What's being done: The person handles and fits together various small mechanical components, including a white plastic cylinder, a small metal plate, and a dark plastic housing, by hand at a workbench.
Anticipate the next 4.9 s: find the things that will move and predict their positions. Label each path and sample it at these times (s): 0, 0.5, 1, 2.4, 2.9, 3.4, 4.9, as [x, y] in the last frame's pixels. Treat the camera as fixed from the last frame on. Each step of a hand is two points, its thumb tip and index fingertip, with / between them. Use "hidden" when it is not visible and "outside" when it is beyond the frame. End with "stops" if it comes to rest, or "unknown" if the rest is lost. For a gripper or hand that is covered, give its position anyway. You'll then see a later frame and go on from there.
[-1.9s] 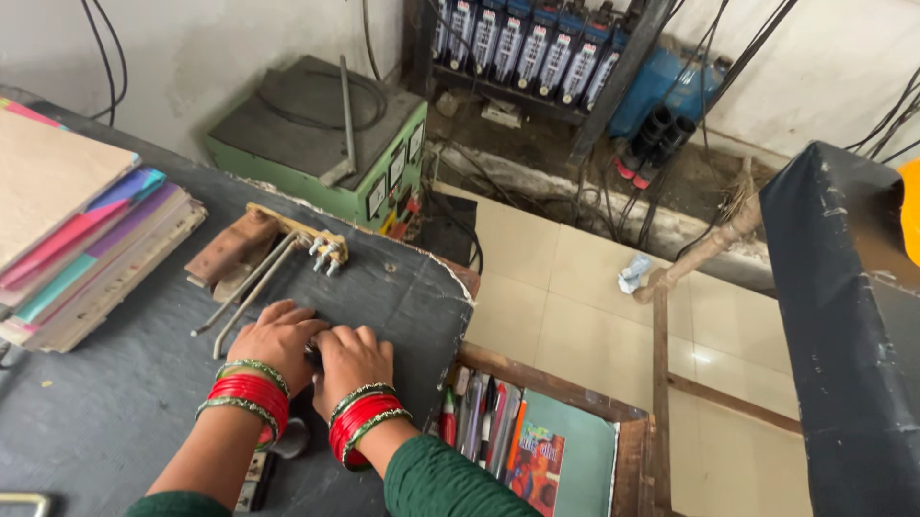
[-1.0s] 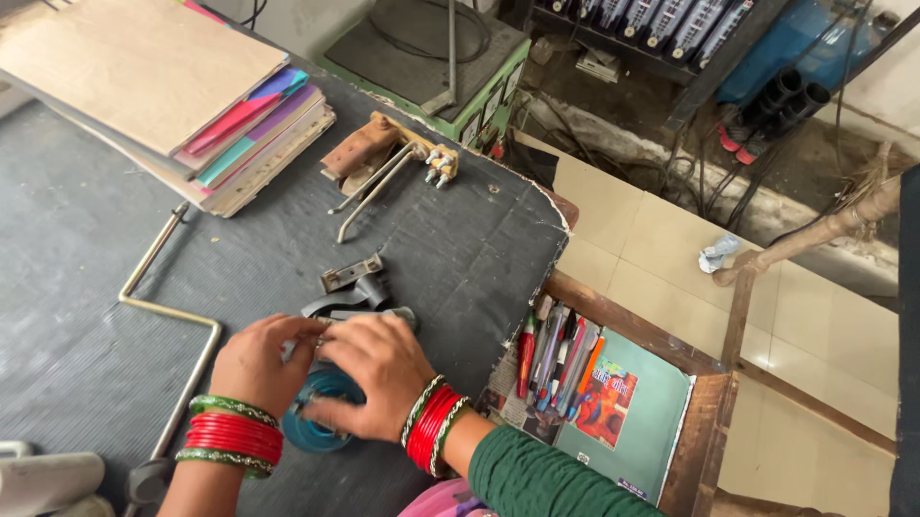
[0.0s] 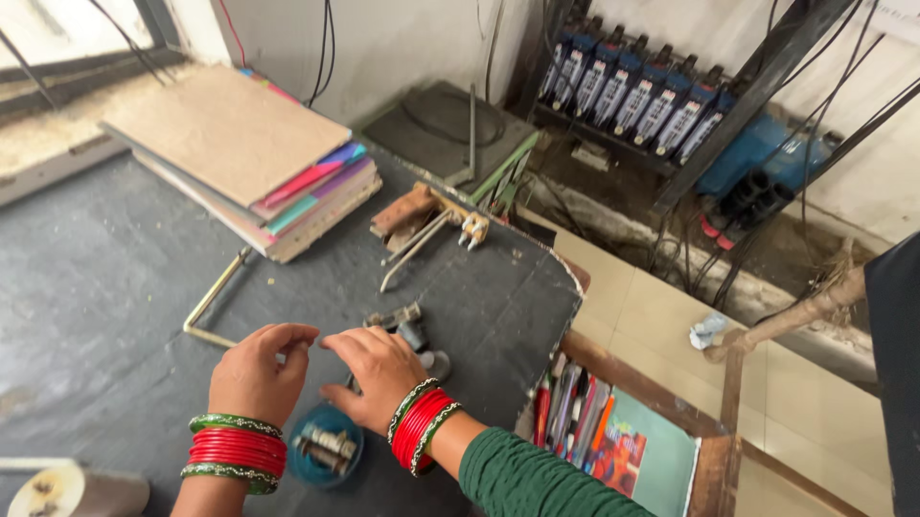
bent metal crank rod: [218, 340] [218, 340] [218, 340] [252, 344] [231, 359] [158, 378] outside
brown resistor assembly with metal rods: [428, 224] [428, 224] [446, 216] [375, 237] stops
left hand: [301, 343]/[311, 336] [374, 222]/[382, 220] [424, 249]/[402, 208] [201, 332]/[188, 311] [205, 336]/[178, 336] [165, 373]/[140, 355] [72, 503]/[44, 512]
right hand: [325, 392]/[326, 343] [402, 280]/[404, 254] [438, 273]/[443, 240] [295, 361]/[292, 338] [277, 396]/[276, 371] [244, 429]/[244, 408] outside

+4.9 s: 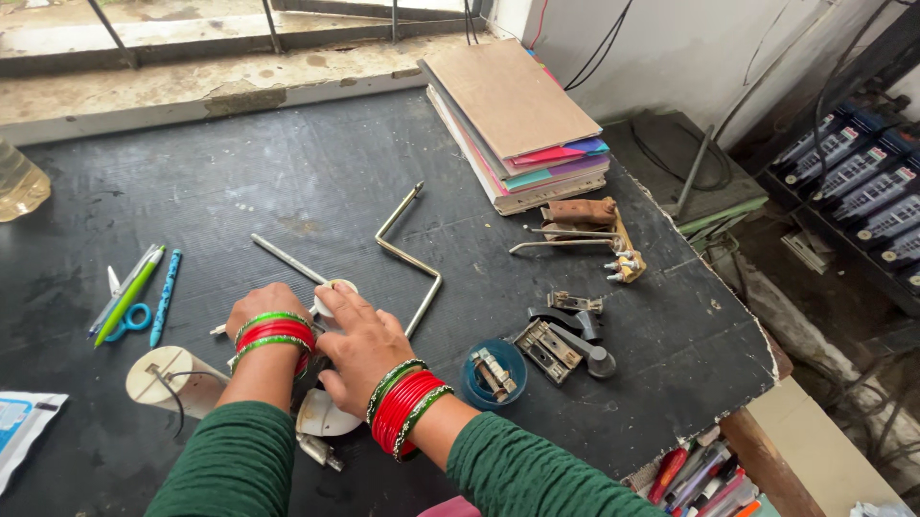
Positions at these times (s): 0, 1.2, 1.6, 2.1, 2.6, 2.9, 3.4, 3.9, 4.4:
short red cable with white plugs: [220, 330] [462, 247] [461, 264] [433, 244] [442, 240] [435, 265] [422, 312] [446, 274] [458, 283]
left hand: [302, 319]/[284, 316] [438, 237]/[437, 235] [439, 283]/[435, 272] [414, 239]/[417, 237] [422, 240]/[421, 240] [432, 269]/[443, 242] [433, 292]/[429, 292] [434, 254]/[433, 253] [457, 258]/[449, 261]
right hand: [325, 377]/[322, 355] [448, 242]/[445, 245] [477, 247]/[458, 274] [438, 263]/[431, 283] [432, 257]/[419, 276] [431, 277]/[424, 284] [433, 305]/[423, 320] [456, 269]/[440, 270] [464, 273]/[445, 268]

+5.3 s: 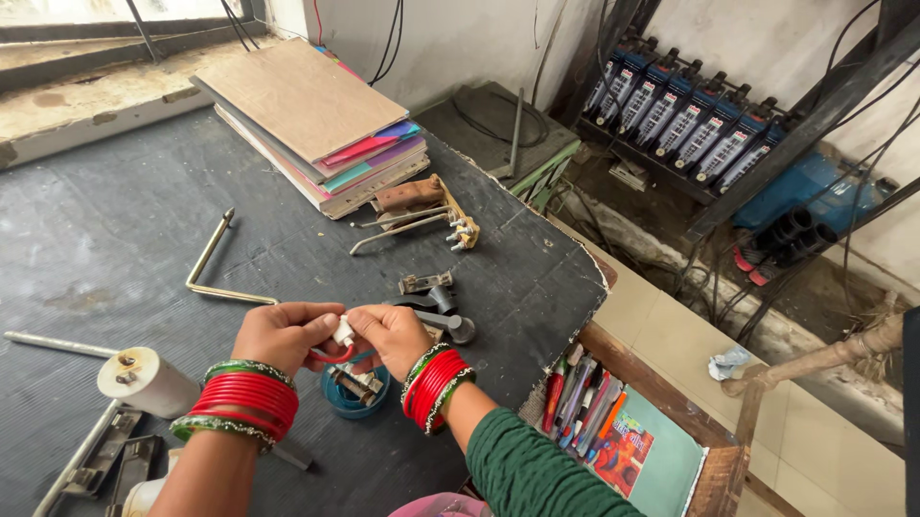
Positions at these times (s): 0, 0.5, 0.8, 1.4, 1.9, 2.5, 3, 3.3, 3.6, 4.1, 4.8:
short red cable with white plugs: [336, 346] [383, 346] [395, 347] [410, 338] [354, 363] [356, 370] hidden hidden hidden hidden hidden
small blue plastic cup: [355, 389] [355, 389] [355, 389] [355, 389] [355, 389] [355, 389] [355, 389] [355, 389] [355, 389] [370, 382] [378, 389]
brown cartridge fuse with metal caps: [352, 386] [352, 386] [352, 386] [373, 386] [339, 316] [334, 334] [342, 353] [352, 350] [364, 351] [359, 357] [351, 365]
left hand: [333, 316]/[341, 310] [357, 349]/[358, 339] [352, 400]/[379, 361] [357, 401]/[382, 370] [337, 331]/[336, 316] [335, 348]/[334, 332] [350, 361]/[344, 339] [362, 361]/[350, 345] [362, 357]/[355, 348] [360, 358]/[349, 348] [346, 370]/[331, 378]
right hand: [354, 312]/[338, 321] [391, 334]/[380, 341] [408, 335]/[397, 333] [429, 328]/[416, 329] [364, 348]/[360, 342] [362, 362]/[356, 355] [358, 373]/[363, 357] [367, 368]/[371, 366] [378, 364]/[383, 360] [359, 395]/[368, 336] [345, 420]/[361, 354]

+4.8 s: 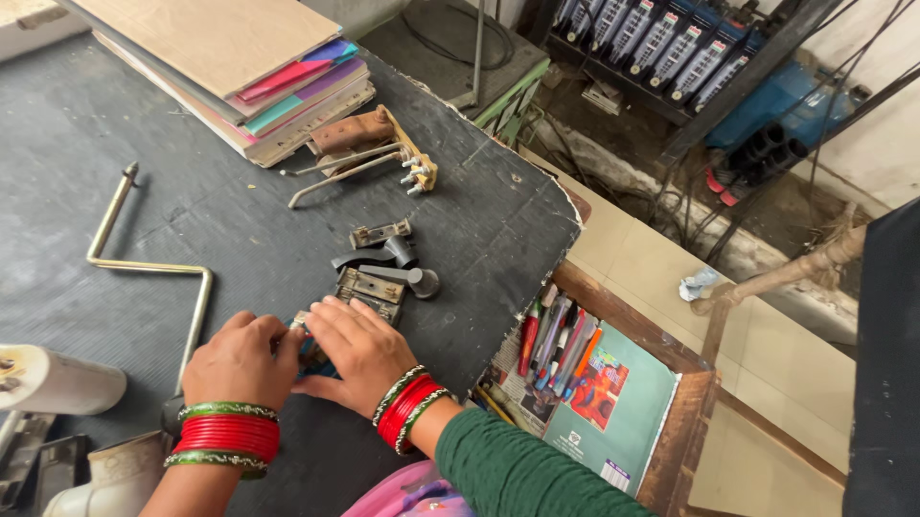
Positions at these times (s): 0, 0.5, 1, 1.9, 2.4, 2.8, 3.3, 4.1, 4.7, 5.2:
small blue plastic cup: [315, 359] [314, 340] [311, 340] [325, 340] [335, 338] [337, 341] [340, 345] [334, 334] [332, 335] [309, 341]
brown cartridge fuse with metal caps: [300, 326] [320, 344] [320, 344] [326, 337] [337, 336] hidden hidden hidden hidden [321, 348]
left hand: [296, 330]/[281, 339] [306, 323]/[289, 333] [301, 332]/[293, 331] [306, 341]/[296, 336] [337, 348]/[322, 341] [335, 335]/[327, 337] [339, 338]/[330, 316] [330, 350]/[319, 341] [327, 347]/[331, 334] [280, 307]/[288, 301]
right hand: [296, 384]/[309, 313] [303, 377]/[332, 298] [304, 377]/[330, 300] [302, 374]/[348, 298] [323, 370]/[344, 314] [329, 367]/[345, 320] [335, 375]/[343, 313] [335, 382]/[342, 322] [327, 378]/[339, 310] [306, 381]/[336, 309]

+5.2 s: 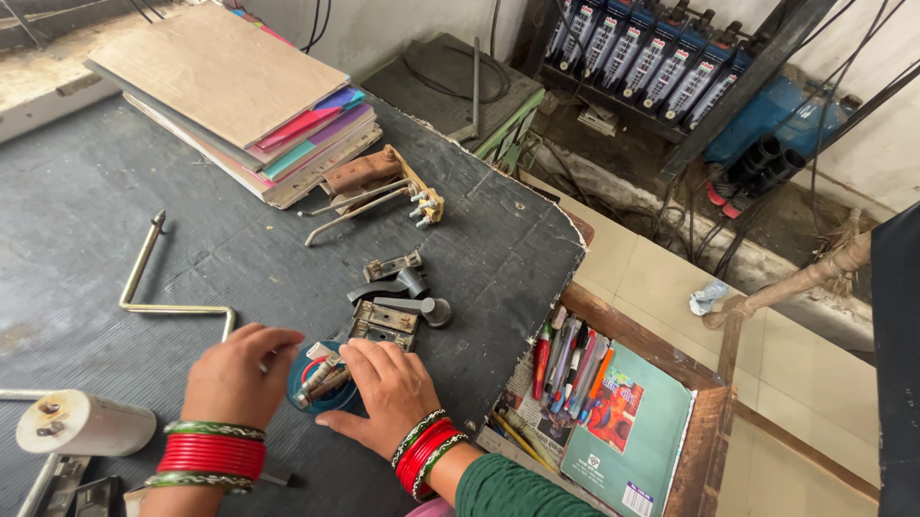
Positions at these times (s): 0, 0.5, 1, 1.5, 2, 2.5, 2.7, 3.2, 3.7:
short red cable with white plugs: [313, 362] [313, 355] [322, 372] [322, 372] [322, 372] [322, 372] [322, 372] [322, 372] [423, 406]
small blue plastic cup: [321, 379] [322, 373] [318, 375] [322, 374] [323, 380] [327, 390] [329, 397] [382, 410] [389, 406]
left hand: [290, 347]/[298, 340] [320, 373]/[310, 347] [314, 386]/[305, 343] [318, 370]/[307, 344] [286, 364]/[287, 346] [306, 388]/[294, 368] [314, 374]/[298, 352] [344, 393]/[340, 386] [363, 390]/[346, 394]
right hand: [319, 419]/[345, 345] [313, 417]/[328, 346] [314, 416]/[332, 346] [315, 416]/[330, 346] [317, 426]/[347, 330] [335, 434]/[339, 339] [322, 451]/[344, 343] [371, 459]/[396, 343] [408, 460]/[419, 365]

